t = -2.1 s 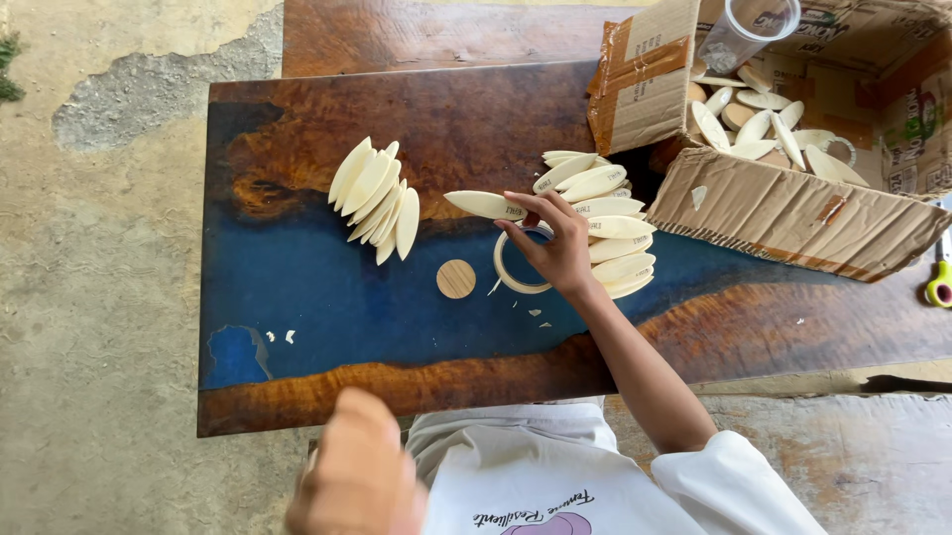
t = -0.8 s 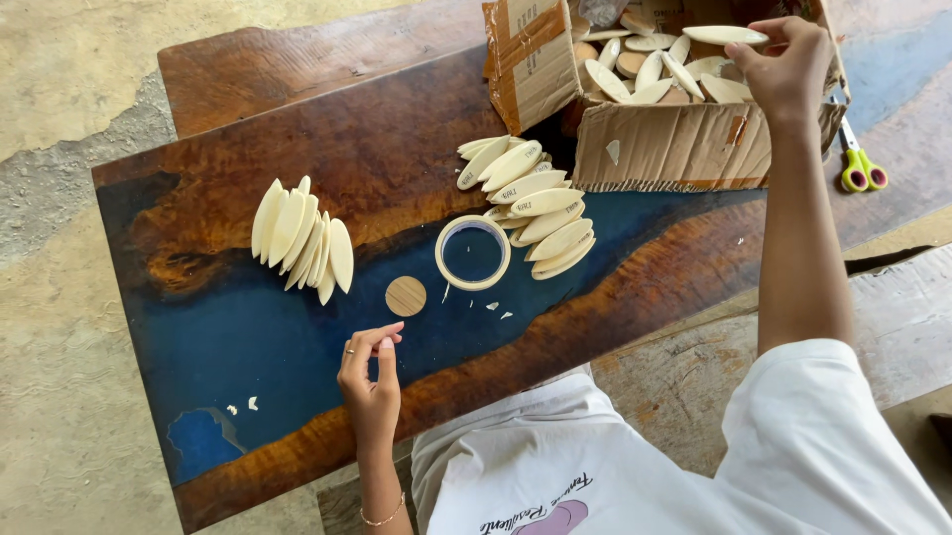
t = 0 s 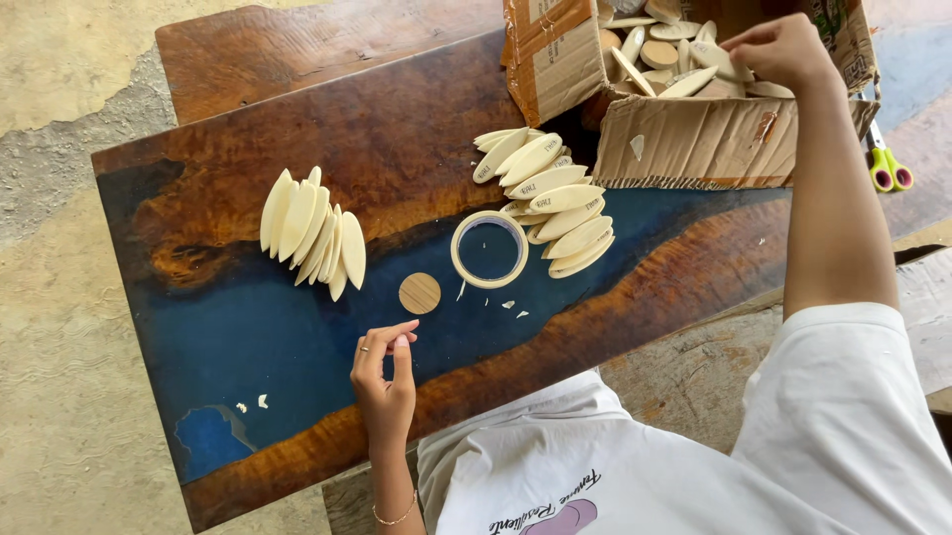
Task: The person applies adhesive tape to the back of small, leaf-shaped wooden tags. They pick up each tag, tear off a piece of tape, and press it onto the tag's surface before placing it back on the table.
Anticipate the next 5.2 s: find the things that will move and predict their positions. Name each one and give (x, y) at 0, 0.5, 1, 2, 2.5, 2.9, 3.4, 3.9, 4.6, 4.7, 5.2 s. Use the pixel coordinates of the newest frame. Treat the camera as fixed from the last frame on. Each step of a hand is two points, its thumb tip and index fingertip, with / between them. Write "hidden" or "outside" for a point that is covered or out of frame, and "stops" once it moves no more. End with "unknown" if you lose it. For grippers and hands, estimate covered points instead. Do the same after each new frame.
right hand: (732, 60)/(723, 43) (728, 39)/(733, 25) (639, 172)/(631, 165) (516, 314)/(510, 316) (523, 306)/(502, 304) (489, 310)/(481, 307) (491, 266)/(493, 265) (487, 243)/(489, 242) (665, 208)/(670, 205) stops

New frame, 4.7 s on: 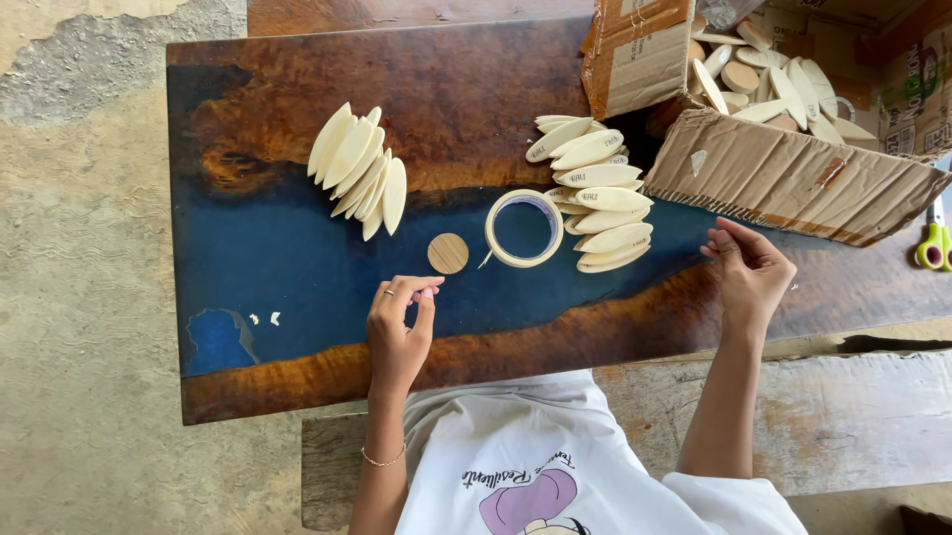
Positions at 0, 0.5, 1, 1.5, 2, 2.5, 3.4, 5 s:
leaf-shaped wooden tag: (613, 199) (613, 199) (613, 199) (613, 199) (611, 208) (496, 342) (476, 315) hidden
roll of cream adhesive tape: (524, 229) (524, 229) (524, 229) (524, 229) (524, 229) (524, 229) (569, 264) (571, 249)
left hand: (426, 291)/(442, 285) (425, 291)/(441, 285) (424, 292)/(440, 286) (424, 288)/(444, 282) (424, 289)/(443, 283) (500, 348)/(498, 313) (491, 291)/(488, 288) unknown
right hand: (717, 229)/(720, 223) (713, 224)/(713, 224) (722, 227)/(720, 215) (640, 213)/(661, 186) (625, 217)/(632, 217) (520, 323)/(509, 334) (537, 297)/(539, 298) (543, 280)/(549, 278)

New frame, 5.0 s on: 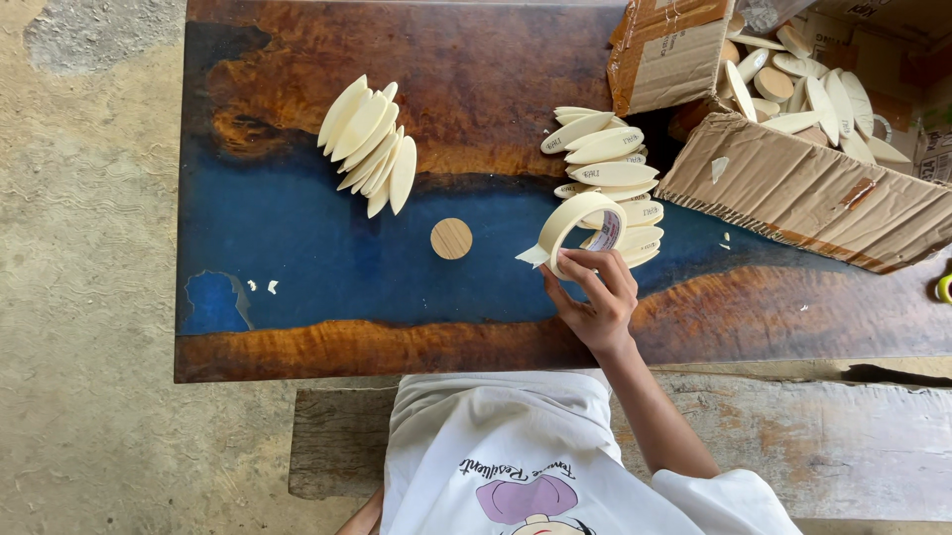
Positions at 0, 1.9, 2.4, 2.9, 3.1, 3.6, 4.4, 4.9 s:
leaf-shaped wooden tag: hidden hidden hidden hidden hidden (410, 357) (484, 276) (491, 262)
roll of cream adhesive tape: (582, 233) (579, 235) (577, 231) (581, 232) (579, 232) (594, 229) (569, 244) (547, 296)
right hand: (549, 261)/(556, 259) (544, 264)/(553, 256) (545, 261)/(553, 252) (548, 264)/(558, 256) (545, 264)/(558, 257) (553, 263)/(563, 261) (546, 283)/(566, 265) (545, 290)/(526, 262)

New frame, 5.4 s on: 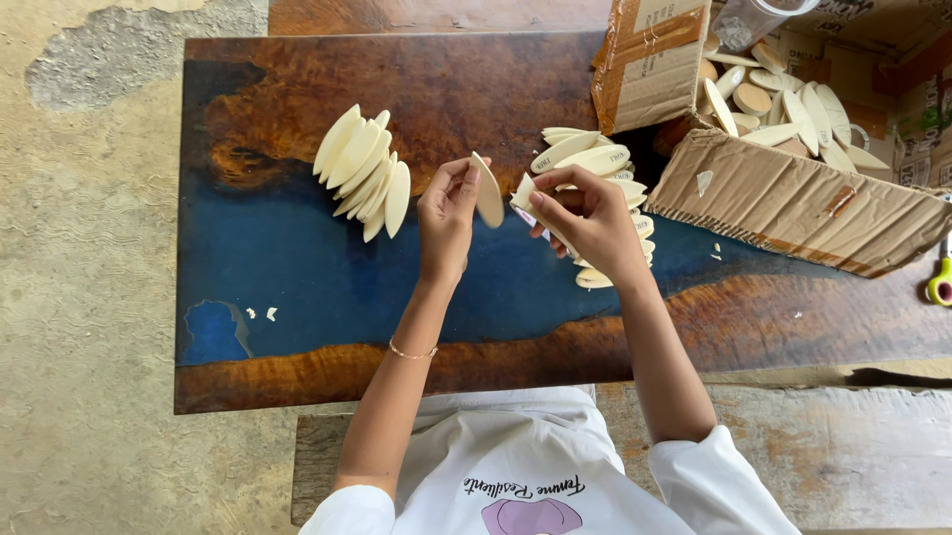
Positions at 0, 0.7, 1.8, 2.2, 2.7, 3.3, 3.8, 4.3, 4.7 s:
roll of cream adhesive tape: (547, 218) (535, 200) (534, 201) stops
left hand: (477, 175)/(489, 164) (491, 185)/(497, 162) (490, 186)/(500, 169) (492, 186)/(503, 170) (495, 187)/(507, 168) (493, 186)/(508, 167) (494, 188)/(509, 168) (501, 193)/(510, 173) (494, 194)/(500, 173)
right hand: (532, 203)/(532, 189) (511, 192)/(509, 187) (515, 191)/(510, 185) (512, 194)/(512, 190) (512, 191)/(512, 188) (511, 188)/(511, 188) (511, 189)/(512, 189) (508, 191)/(508, 190) (506, 194)/(501, 184)

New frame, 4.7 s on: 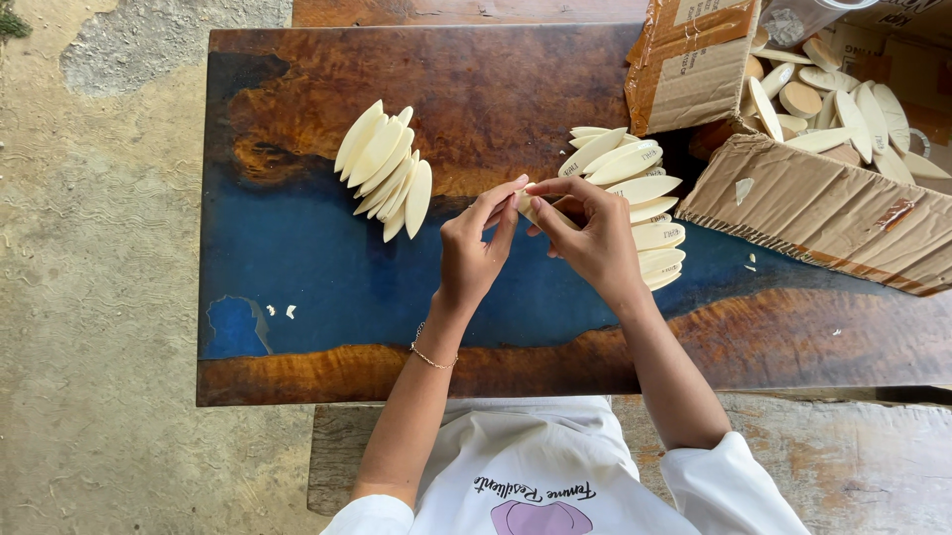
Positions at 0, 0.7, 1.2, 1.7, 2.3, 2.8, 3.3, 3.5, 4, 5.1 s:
leaf-shaped wooden tag: (522, 195) (528, 195) (519, 190) (511, 187) (506, 183) (516, 185) stops
left hand: (518, 202)/(526, 180) (524, 206)/(533, 188) (526, 205)/(526, 185) (512, 198)/(511, 184) (498, 195)/(499, 184) (506, 197)/(508, 188) (510, 203)/(512, 193) stops
right hand: (531, 203)/(526, 192) (532, 200)/(535, 197) (537, 202)/(528, 194) (523, 214)/(529, 184) (518, 220)/(526, 186) (526, 209)/(542, 188) (525, 195)/(531, 192) stops

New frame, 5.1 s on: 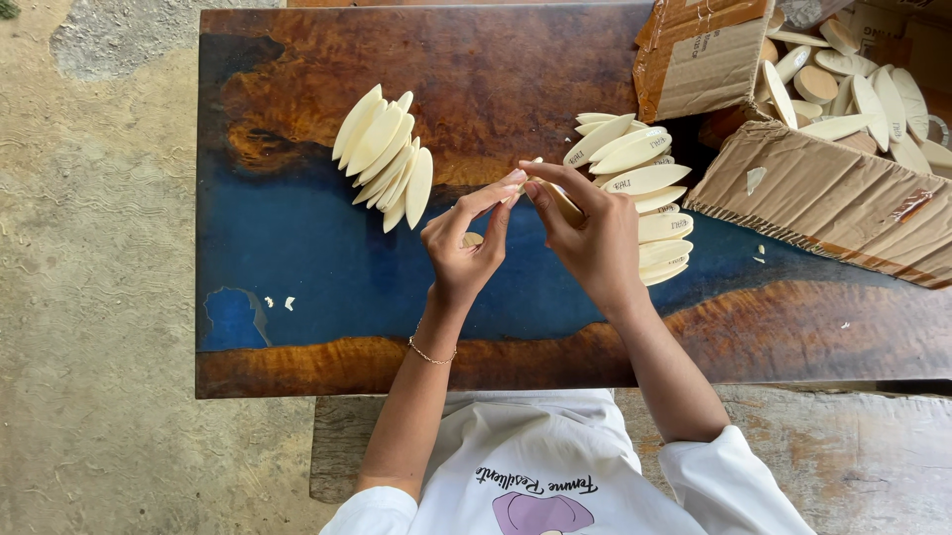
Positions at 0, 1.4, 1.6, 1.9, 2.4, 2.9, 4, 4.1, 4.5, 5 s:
right hand: (527, 187)/(523, 166) (532, 185)/(522, 169) (531, 186)/(522, 169) (536, 189)/(520, 170) (533, 196)/(522, 162) (532, 190)/(538, 160) (534, 189)/(540, 190) stops

